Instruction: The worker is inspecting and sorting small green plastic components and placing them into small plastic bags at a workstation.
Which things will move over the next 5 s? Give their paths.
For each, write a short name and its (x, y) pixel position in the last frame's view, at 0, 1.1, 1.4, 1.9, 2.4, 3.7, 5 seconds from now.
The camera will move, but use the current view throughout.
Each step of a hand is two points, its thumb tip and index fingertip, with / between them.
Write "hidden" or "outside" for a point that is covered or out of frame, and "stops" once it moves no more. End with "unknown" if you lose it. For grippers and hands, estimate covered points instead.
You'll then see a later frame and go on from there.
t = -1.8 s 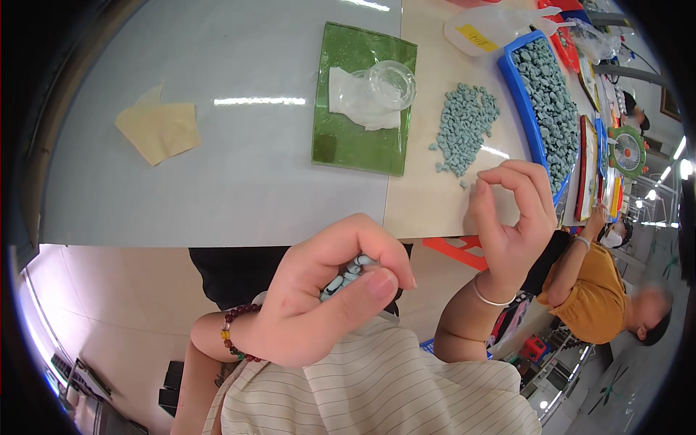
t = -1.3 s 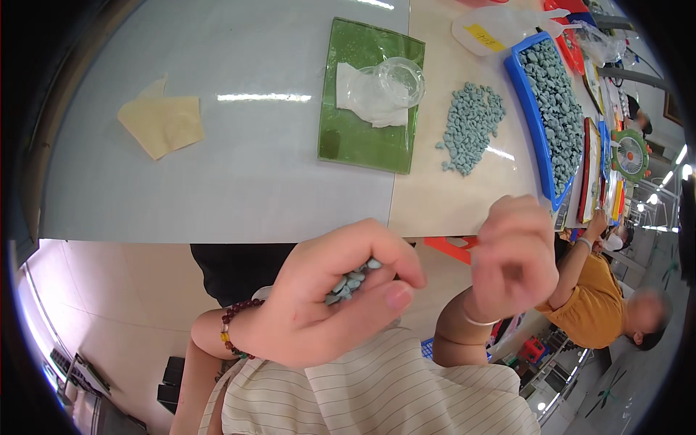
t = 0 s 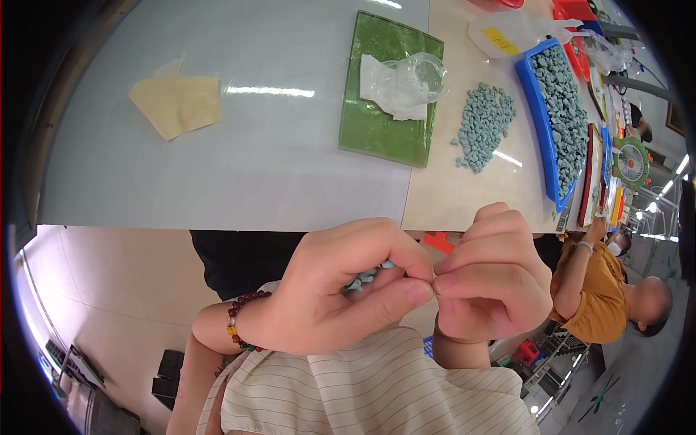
handful of small green plastic components: (364, 278) (337, 287) (315, 290) (304, 271) (312, 283) (341, 282) (349, 274)
tiny green plastic insert: (434, 279) (467, 95) (459, 93) (485, 225) (450, 293) (438, 293) hidden
green plastic body piece: hidden (392, 283) (374, 295) (384, 294) (393, 294) (430, 295) hidden
left hand: (419, 293)/(414, 283) (391, 294)/(402, 272) (379, 311)/(389, 290) (387, 319)/(374, 265) (392, 344)/(364, 278) (418, 318)/(418, 273) (382, 286)/(417, 275)
right hand: (432, 273)/(442, 274) (481, 99)/(487, 91) (471, 98)/(478, 90) (486, 220)/(475, 210) (428, 289)/(445, 273) (422, 310)/(454, 286) (515, 142)/(517, 136)

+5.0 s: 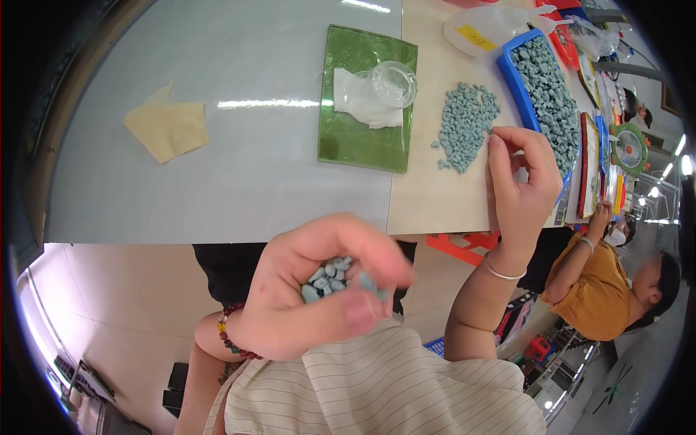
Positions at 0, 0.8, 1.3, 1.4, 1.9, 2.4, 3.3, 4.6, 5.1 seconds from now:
handful of small green plastic components: (328, 279) (317, 283) hidden hidden hidden hidden (282, 286) (336, 277) (320, 279)
tiny green plastic insert: hidden hidden hidden hidden (410, 279) (414, 272) (423, 259) (423, 297) hidden
green plastic body piece: hidden hidden hidden hidden hidden hidden (356, 286) (419, 296) (593, 133)
left hand: (359, 290)/(395, 278) (373, 286)/(399, 280) (387, 279)/(394, 265) (389, 281)/(394, 266) (377, 278)/(386, 274) (368, 289)/(399, 270) (357, 311)/(331, 265) (398, 293)/(395, 264) (309, 209)/(331, 211)
right hand: (501, 139)/(502, 133) (502, 141)/(504, 133) (469, 217)/(487, 207) (426, 265)/(441, 253) (402, 285)/(425, 266) (458, 112)/(463, 104) (409, 255)/(414, 235) (379, 326)/(414, 271) (593, 143)/(599, 131)

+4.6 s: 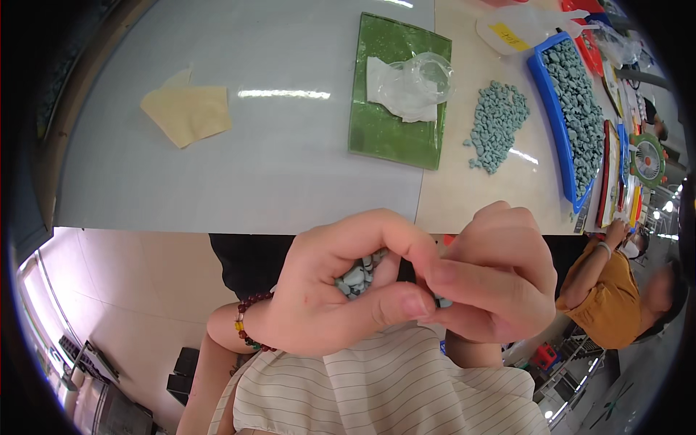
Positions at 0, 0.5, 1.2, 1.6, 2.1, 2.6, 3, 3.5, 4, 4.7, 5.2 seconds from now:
handful of small green plastic components: (357, 277) (340, 279) (342, 280) (357, 285) (370, 288) (364, 290) (361, 289) (337, 291) (314, 285) (307, 300) (294, 288)
green plastic body piece: (443, 301) (616, 141) hidden hidden hidden hidden hidden hidden hidden hidden hidden
tiny green plastic insert: hidden hidden hidden hidden hidden hidden (422, 293) hidden hidden (452, 90) (458, 260)
green plastic body piece: hidden hidden hidden hidden hidden hidden hidden hidden (350, 262) (368, 285) (387, 285)
left hand: (421, 298)/(419, 266) (332, 204)/(356, 208) (318, 218)/(351, 283) (363, 252)/(381, 288) (409, 293)/(417, 294) (400, 297)/(405, 301) (397, 298)/(398, 301) (379, 299)/(381, 305) (357, 278)/(404, 284) (377, 320)/(386, 293) (374, 312)/(352, 275)
right hand: (398, 330)/(439, 275) (616, 152)/(622, 140) (523, 150)/(525, 142) (527, 149)/(527, 144) (427, 283)/(443, 268) (401, 299)/(420, 279) (406, 298)/(434, 278) (399, 296)/(408, 275) (492, 119)/(501, 100) (475, 98)/(479, 86) (449, 257)/(446, 236)

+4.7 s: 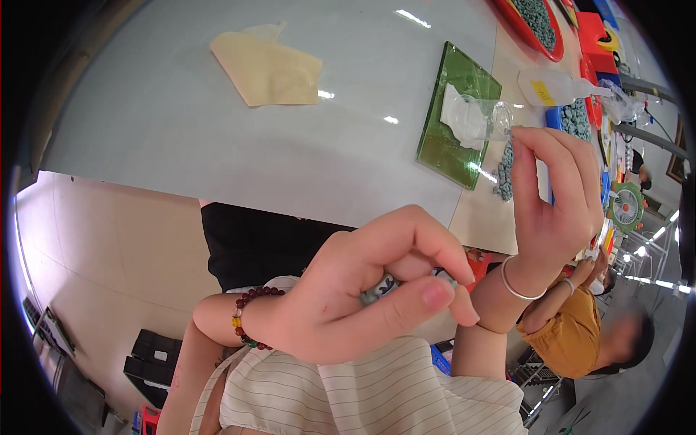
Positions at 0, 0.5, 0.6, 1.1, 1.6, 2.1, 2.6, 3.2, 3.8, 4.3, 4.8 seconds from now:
handful of small green plastic components: (378, 288) (360, 276) (363, 278) (373, 283) (387, 268) (395, 267) (418, 262) hidden hidden (406, 288) (408, 295)
tiny green plastic insert: (508, 132) (505, 263) (491, 281) (466, 275) (474, 285) hidden hidden hidden hidden hidden hidden
green plastic body piece: (444, 276) (451, 278) (456, 284) (461, 284) (467, 284) (605, 190) hidden hidden hidden hidden hidden
left hand: (454, 305)/(456, 284) (433, 302)/(425, 267) (433, 301)/(433, 270) (442, 297)/(443, 276) (448, 293)/(455, 268) (384, 192)/(409, 237) (405, 207)/(430, 259) (446, 250)/(434, 290) (452, 297)/(448, 302) (441, 299)/(434, 304) (446, 301)/(446, 302)
right hand: (521, 142)/(533, 136) (497, 261)/(499, 243) (480, 273)/(490, 259) (468, 287)/(483, 270) (460, 292)/(482, 268) (601, 195)/(608, 188) (553, 199)/(557, 190) (529, 194)/(534, 190) (469, 276)/(484, 274) (449, 290)/(469, 285) (451, 298)/(473, 284)

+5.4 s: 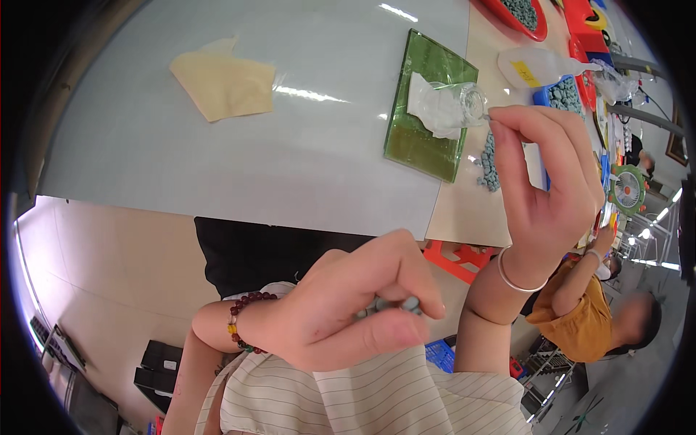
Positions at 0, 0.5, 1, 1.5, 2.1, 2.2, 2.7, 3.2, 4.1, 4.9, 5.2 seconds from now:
handful of small green plastic components: (381, 307) (351, 298) (356, 277) (357, 284) (362, 281) (367, 271) hidden hidden (379, 278) hidden hidden
tiny green plastic insert: (486, 116) (489, 120) (476, 266) (453, 286) (445, 297) (450, 290) hidden hidden hidden hidden hidden
green plastic body piece: (410, 304) (414, 302) (423, 280) (444, 290) (441, 300) (444, 289) (579, 194) hidden hidden hidden hidden
left hand: (423, 333)/(440, 279) (417, 325)/(417, 305) (427, 299)/(423, 281) (431, 314)/(427, 274) (436, 319)/(428, 280) (436, 313)/(432, 267) (391, 251)/(401, 278) (390, 230)/(401, 282) (432, 283)/(432, 287) (433, 271)/(447, 266) (437, 270)/(446, 267)
right hand: (511, 123)/(517, 114) (507, 132)/(514, 123) (473, 266)/(470, 247) (437, 280)/(461, 272) (443, 299)/(465, 284) (438, 302)/(462, 279) (565, 199)/(581, 183) (584, 193)/(588, 183) (521, 176)/(524, 172) (455, 261)/(468, 260) (450, 266)/(471, 257)

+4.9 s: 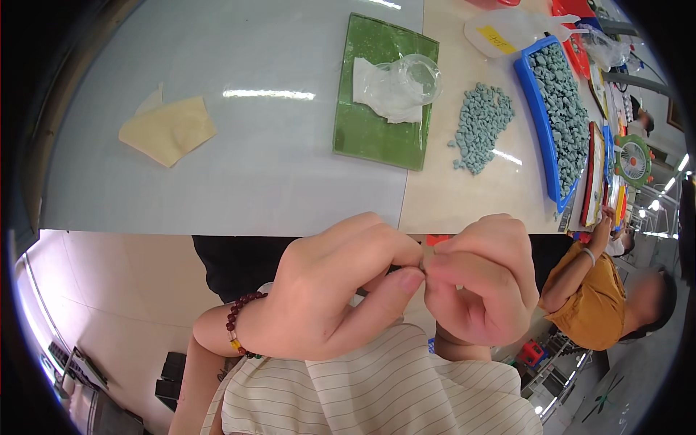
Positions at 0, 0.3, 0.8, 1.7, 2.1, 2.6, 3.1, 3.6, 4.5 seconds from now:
handful of small green plastic components: hidden hidden (354, 284) (304, 300) (281, 306) (287, 291) (311, 289) (310, 290) (304, 289)
tiny green plastic insert: hidden (433, 270) (441, 209) (445, 93) (444, 98) (455, 275) (434, 296) (415, 287) hidden
green plastic body piece: hidden hidden hidden (359, 320) (351, 302) (376, 296) (399, 290) (407, 288) (599, 156)
left hand: (403, 272)/(416, 266) (407, 271)/(416, 267) (393, 283)/(397, 279) (371, 353)/(384, 308) (364, 340)/(384, 305) (371, 303)/(375, 273) (390, 306)/(371, 271) (398, 303)/(380, 280) (332, 218)/(354, 223)
right hand: (426, 259)/(440, 258) (425, 264)/(441, 255) (407, 283)/(432, 267) (472, 96)/(477, 84) (472, 106)/(480, 98) (448, 271)/(448, 253) (426, 282)/(437, 277) (411, 282)/(433, 267) (599, 161)/(608, 150)

